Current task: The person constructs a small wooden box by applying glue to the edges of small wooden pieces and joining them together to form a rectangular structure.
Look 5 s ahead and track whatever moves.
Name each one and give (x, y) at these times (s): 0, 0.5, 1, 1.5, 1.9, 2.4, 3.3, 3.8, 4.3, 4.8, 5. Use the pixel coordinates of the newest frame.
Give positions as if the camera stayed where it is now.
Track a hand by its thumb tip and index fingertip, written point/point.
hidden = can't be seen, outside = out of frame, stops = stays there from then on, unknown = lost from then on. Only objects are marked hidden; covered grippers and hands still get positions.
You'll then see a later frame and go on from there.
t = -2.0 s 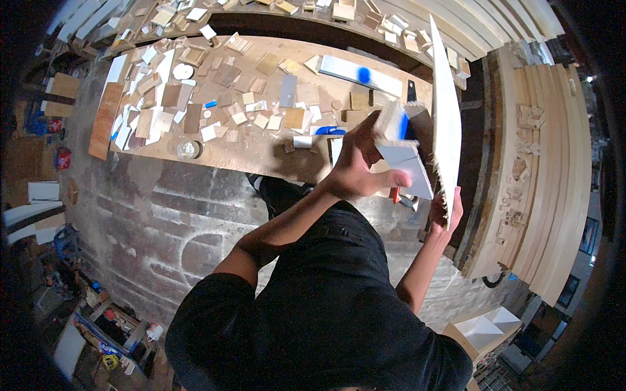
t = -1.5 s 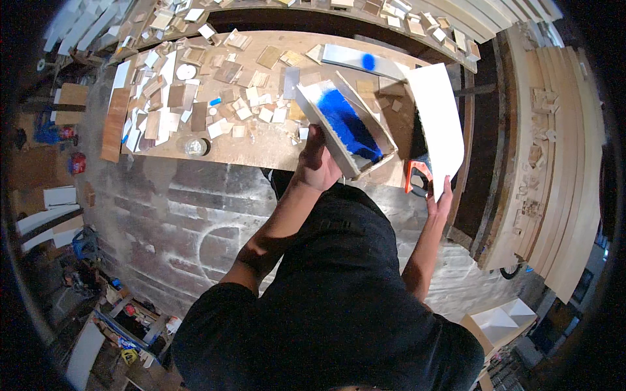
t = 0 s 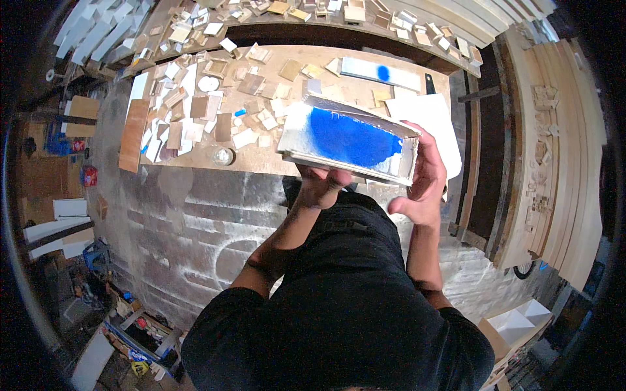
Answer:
small wooden box with blue-painted base: (350, 139) (278, 155) (249, 181) (247, 221) (246, 214) (258, 180) (281, 181) (298, 166) (298, 157) stops
left hand: (339, 169)/(327, 138) (303, 196)/(286, 161) (271, 202)/(241, 148) (254, 234)/(230, 185) (256, 223)/(235, 179) (267, 200)/(258, 167) (285, 196)/(283, 160) (295, 190)/(289, 154) (261, 198)/(256, 177) (260, 199)/(257, 184) (263, 196)/(262, 184)
right hand: (387, 213)/(406, 122) (299, 199)/(336, 133) (275, 200)/(304, 138) (304, 182)/(297, 153) (283, 208)/(297, 154) (278, 207)/(288, 165) (292, 201)/(300, 176) (305, 184)/(315, 162) (311, 172)/(315, 151) (301, 169)/(312, 148) (318, 148)/(331, 152)

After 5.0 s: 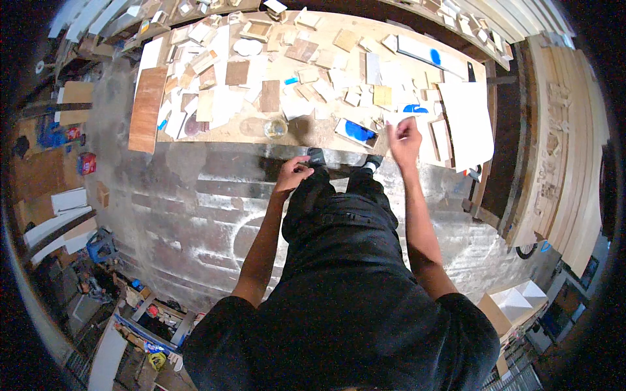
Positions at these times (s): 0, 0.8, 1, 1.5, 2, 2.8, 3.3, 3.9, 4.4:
narrow white wooden strip: (427, 140) (427, 140) (427, 140) (427, 140) (427, 140) (427, 140) (425, 134) (413, 139) (396, 140)
left hand: (313, 172)/(309, 158) (313, 171)/(310, 160) (313, 172)/(311, 160) (332, 170)/(331, 152) (356, 170)/(355, 152) (382, 174)/(379, 168) (379, 176)/(376, 170) (369, 167)/(366, 160) (375, 139)/(366, 133)
right hand: (386, 125)/(397, 129) outside/(506, 384) outside/(505, 389) (420, 311)/(431, 281) (509, 317)/(517, 283) (408, 158)/(420, 143) (410, 154)/(418, 143) (409, 160)/(408, 150) (402, 155)/(400, 148)

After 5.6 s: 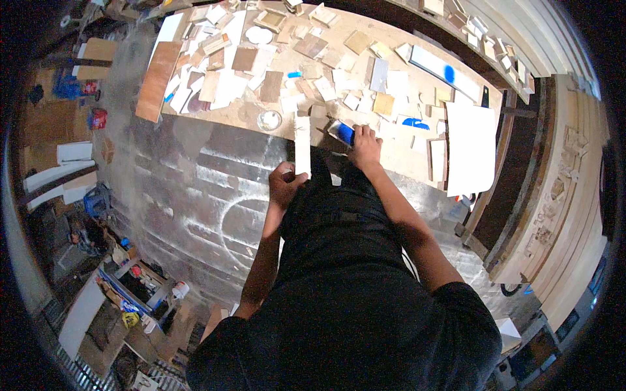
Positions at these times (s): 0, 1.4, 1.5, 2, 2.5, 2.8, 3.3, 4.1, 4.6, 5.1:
narrow white wooden strip: (302, 147) (339, 87) (340, 83) (333, 87) (339, 82) (339, 84) (333, 93) (342, 88) (341, 87) (337, 87)
left hand: (305, 174)/(299, 172) (325, 106)/(332, 104) (326, 105)/(332, 104) (326, 105)/(330, 104) (335, 113)/(329, 107) (334, 116)/(329, 108) (326, 115)/(328, 116) (334, 120)/(333, 114) (337, 120)/(335, 112) (334, 119)/(333, 108)
right hand: (351, 150)/(356, 127) (358, 147)/(363, 120) (359, 147)/(363, 119) (360, 147)/(364, 118) (365, 149)/(368, 119) (365, 149)/(367, 120) (367, 153)/(368, 122) (368, 153)/(369, 121) stops

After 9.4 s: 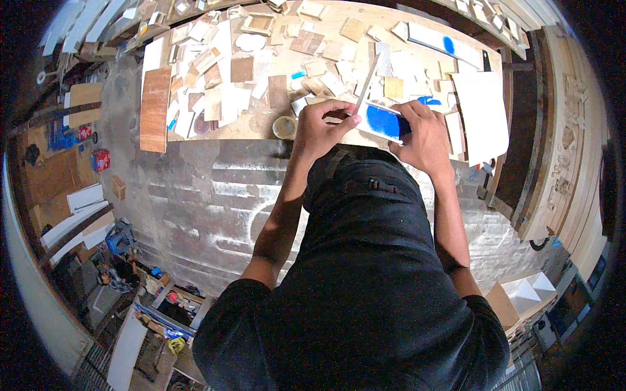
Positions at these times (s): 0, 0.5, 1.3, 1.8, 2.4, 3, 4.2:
small wooden box with blue-painted base: (381, 121) (391, 116) (381, 113) (384, 124) (390, 123) (397, 120) (396, 122)
narrow white wooden strip: (366, 86) (351, 95) hidden hidden hidden hidden hidden
left hand: (357, 118)/(352, 109) (351, 123)/(341, 113) (360, 94)/(363, 77) (362, 88)/(379, 86) (374, 77)/(402, 91) (382, 73)/(408, 87) (375, 76)/(405, 89)
right hand: (399, 142)/(399, 109) (403, 140)/(408, 106) (382, 124)/(393, 114) (403, 139)/(411, 99) (407, 169)/(417, 98) (415, 166)/(425, 103) (415, 172)/(425, 110)

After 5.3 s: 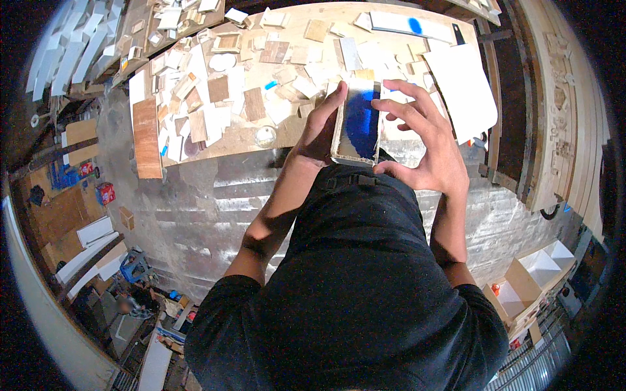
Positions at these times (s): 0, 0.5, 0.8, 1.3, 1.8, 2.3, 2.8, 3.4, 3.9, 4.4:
small wooden box with blue-painted base: (357, 122) (360, 124) (363, 122) (366, 121) (377, 125) (379, 128) (382, 128) (376, 125) stops
right hand: (382, 168)/(378, 106) (385, 170)/(382, 109) (385, 169)/(386, 106) (384, 166)/(386, 101) (390, 171)/(405, 78) (392, 172)/(405, 79) stops

